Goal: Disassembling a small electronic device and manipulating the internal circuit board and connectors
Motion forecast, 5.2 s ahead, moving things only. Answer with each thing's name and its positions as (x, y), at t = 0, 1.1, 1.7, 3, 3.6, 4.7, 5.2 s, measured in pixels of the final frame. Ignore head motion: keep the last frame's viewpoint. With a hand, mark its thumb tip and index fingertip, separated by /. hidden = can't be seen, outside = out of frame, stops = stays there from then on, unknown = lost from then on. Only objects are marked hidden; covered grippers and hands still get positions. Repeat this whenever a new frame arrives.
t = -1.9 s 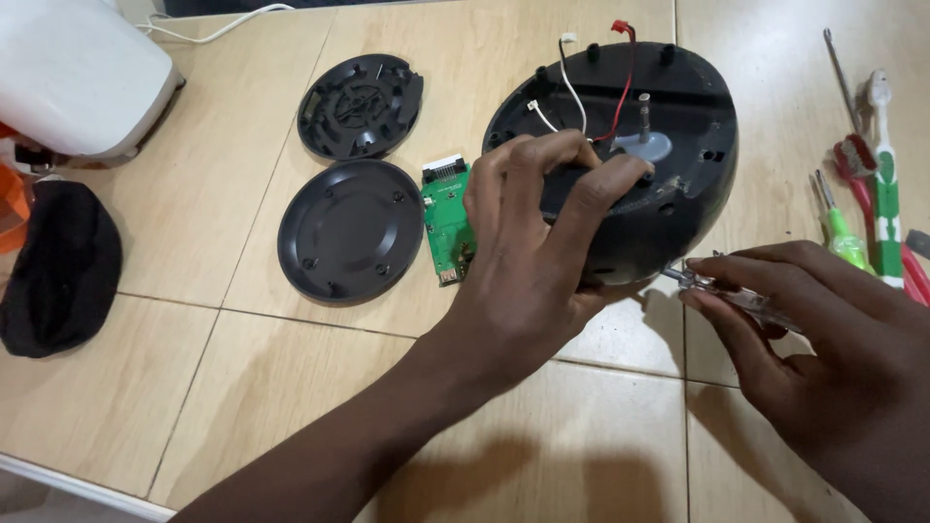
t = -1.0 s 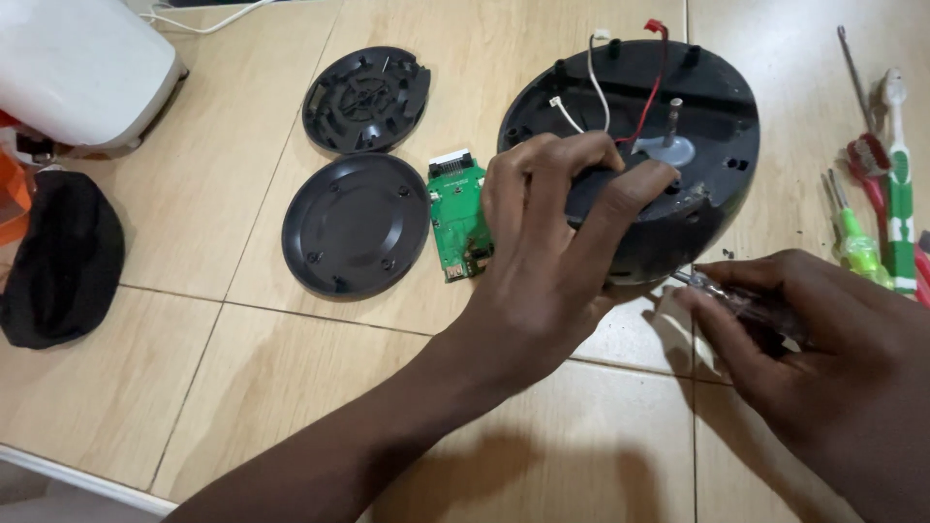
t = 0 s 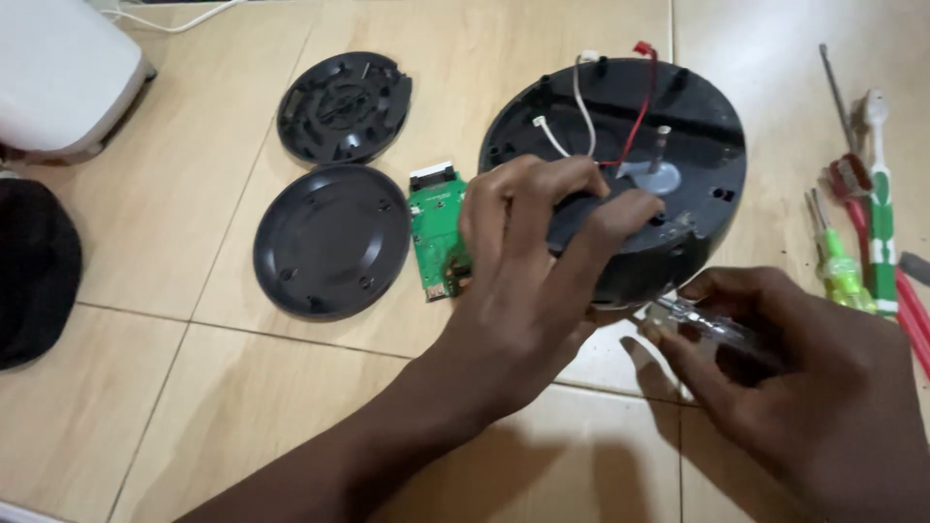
round black device housing with wires: (618, 180) (614, 194) (609, 186) (614, 181) (600, 187) (603, 180) (607, 183)
clear-handled tester screwdriver: (705, 324) (720, 340) (725, 332) (730, 334) (707, 323) (730, 321) (726, 329)
left hand: (641, 269)/(648, 212) (594, 283)/(642, 221) (617, 275)/(644, 216) (598, 267)/(649, 217) (598, 266)/(634, 214) (545, 291)/(639, 208) (617, 271)/(642, 202)
right hand: (674, 328)/(698, 297) (699, 339)/(699, 314) (686, 323)/(687, 305) (680, 327)/(703, 316) (687, 324)/(683, 307) (688, 298)/(690, 316) (693, 326)/(711, 303)

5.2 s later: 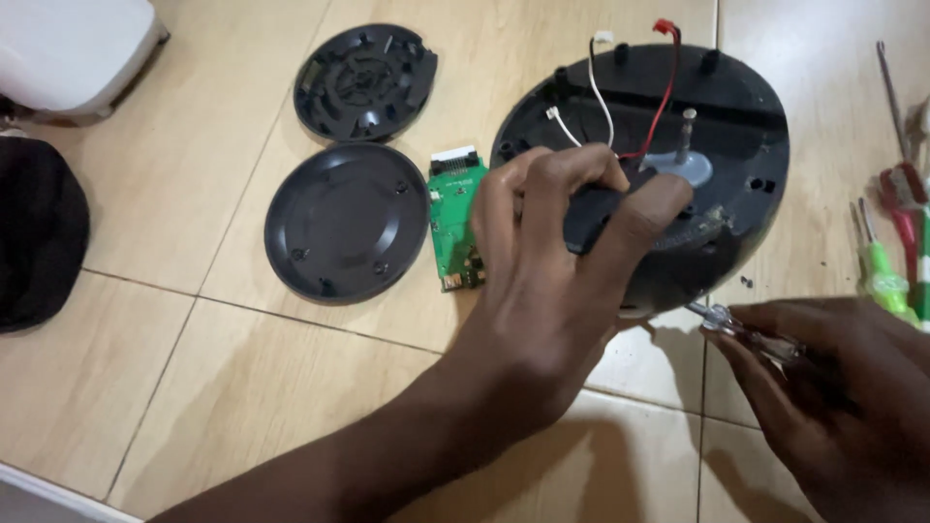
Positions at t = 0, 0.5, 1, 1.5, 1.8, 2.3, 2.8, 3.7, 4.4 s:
round black device housing with wires: (644, 174) (644, 179) (645, 169) (651, 179) (648, 184) (651, 182) (644, 180) (648, 185) (662, 191)
left hand: (644, 270)/(684, 198) (648, 275)/(687, 204) (610, 286)/(681, 200) (601, 282)/(692, 213) (595, 291)/(687, 213) (584, 294)/(695, 217) (588, 310)/(687, 210) (599, 293)/(687, 218) (591, 306)/(696, 224)
right hand: (717, 331)/(738, 308) (732, 320)/(728, 313) (722, 314)/(735, 301) (728, 319)/(731, 320) (726, 328)/(736, 310) (728, 333)/(742, 328) (734, 342)/(733, 307) (731, 329)/(740, 315) (741, 342)/(754, 332)

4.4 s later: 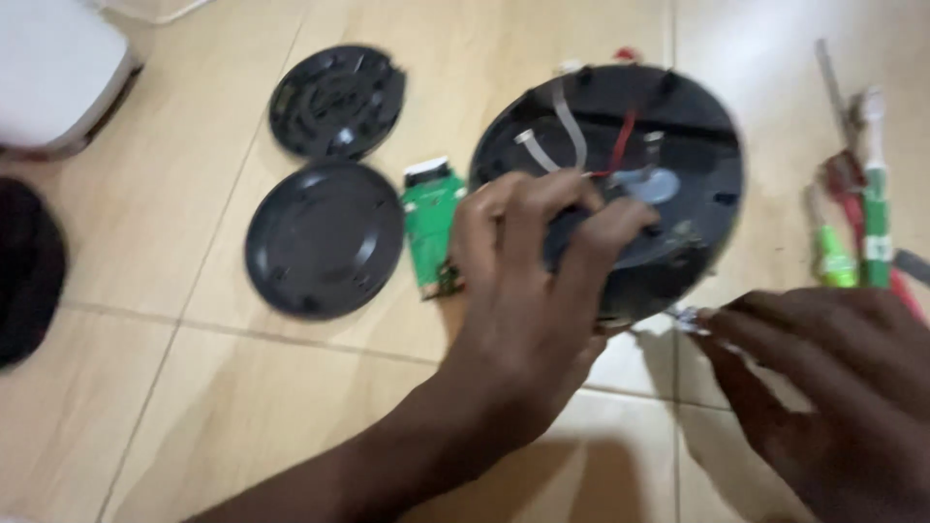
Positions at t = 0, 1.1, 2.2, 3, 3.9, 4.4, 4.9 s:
clear-handled tester screwdriver: (705, 327) (713, 327) (707, 325) (742, 328) (703, 320) (717, 332) (722, 339)
left hand: (555, 305)/(638, 221) (608, 283)/(644, 213) (617, 287)/(651, 215) (595, 287)/(659, 221) (598, 298)/(651, 215) (581, 305)/(651, 223) (588, 293)/(659, 226)
right hand: (698, 330)/(708, 319) (706, 370)/(715, 324) (685, 333)/(700, 324) (700, 313)/(696, 334) (709, 344)/(700, 300) (695, 328)/(698, 325) (683, 326)/(695, 322)

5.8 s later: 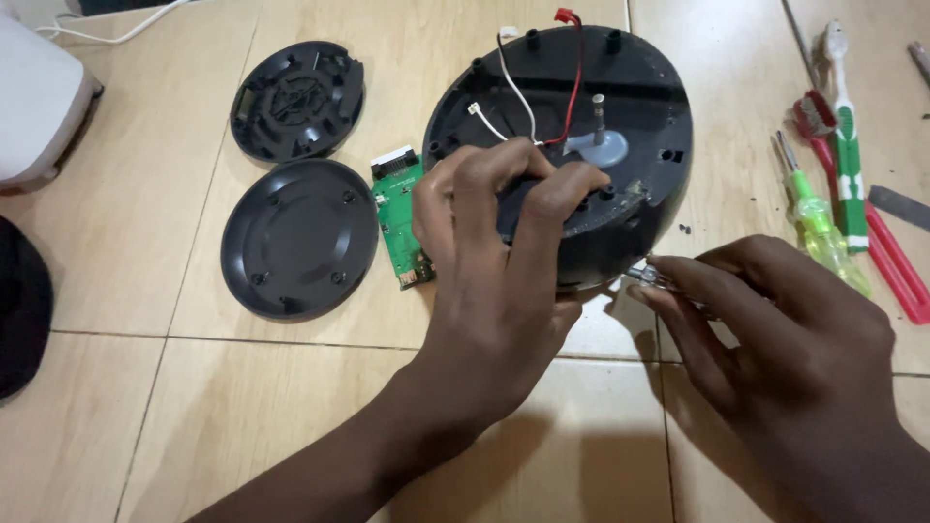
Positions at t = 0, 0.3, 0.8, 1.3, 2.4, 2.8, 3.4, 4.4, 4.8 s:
round black device housing with wires: (561, 154) (564, 157) (564, 157) (563, 160) (565, 160) (565, 161) (560, 171) (558, 165) (551, 170)
clear-handled tester screwdriver: (671, 288) (689, 298) (682, 290) (677, 293) (699, 301) (688, 301) (659, 290) (681, 301) (676, 304)
left hand: (549, 275)/(595, 186) (563, 265)/(601, 191) (577, 274)/(590, 182) (584, 270)/(599, 188) (555, 282)/(597, 192) (546, 309)/(598, 190) (592, 247)/(611, 195) (552, 295)/(600, 195) (552, 272)/(601, 196)
right hand: (644, 307)/(665, 288) (646, 285)/(642, 295) (662, 290)/(668, 279) (652, 285)/(650, 288) (650, 291)/(646, 306) (632, 316)/(646, 302) (647, 288)/(655, 313) (639, 310)/(668, 272) (647, 296)/(649, 295)

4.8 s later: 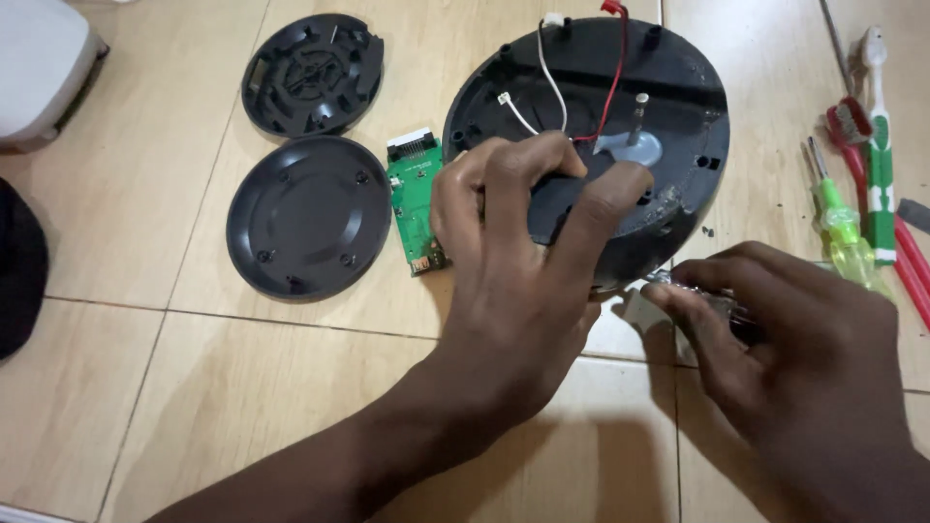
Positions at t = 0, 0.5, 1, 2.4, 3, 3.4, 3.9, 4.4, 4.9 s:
round black device housing with wires: (587, 151) (592, 155) (591, 150) (606, 149) (597, 149) (598, 153) (601, 155) (600, 155) (592, 155)
clear-handled tester screwdriver: (703, 299) (682, 292) (675, 284) (698, 289) (681, 291) (711, 304) (682, 297) (681, 296) (672, 293)
left hand: (577, 259)/(642, 180) (569, 271)/(630, 184) (552, 299)/(629, 172) (602, 265)/(656, 167) (622, 260)/(656, 171) (607, 246)/(644, 183) (643, 259)/(643, 188) (643, 258)/(647, 191) (598, 255)/(635, 187)
right hand: (673, 290)/(674, 289) (672, 328)/(685, 291) (674, 322)/(684, 276) (685, 312)/(700, 267) (693, 323)/(688, 287) (665, 301)/(663, 320) (686, 317)/(681, 299) (677, 311)/(675, 296) (671, 329)/(676, 298)

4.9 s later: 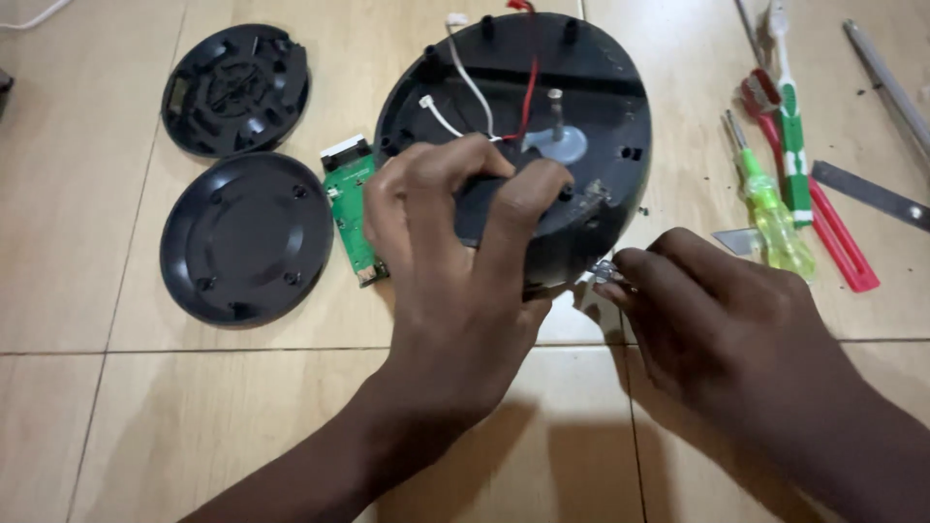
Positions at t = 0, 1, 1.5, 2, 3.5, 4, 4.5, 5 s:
round black device housing with wires: (516, 148) (510, 142) (518, 151) (532, 168) (411, 187) (465, 178) (588, 191) (569, 206)
clear-handled tester screwdriver: (613, 275) (649, 284) (752, 297) (728, 221) hidden hidden hidden (760, 298)
left hand: (538, 246)/(556, 177) (604, 238)/(545, 173) (540, 260)/(560, 193) (577, 291)/(579, 214) (361, 343)/(368, 92) (405, 267)/(399, 127) (365, 315)/(285, 27) (371, 306)/(319, 105)
right hand: (616, 310)/(617, 279) (592, 271)/(608, 318) (732, 299)/(747, 299) (702, 229)/(727, 218) unknown

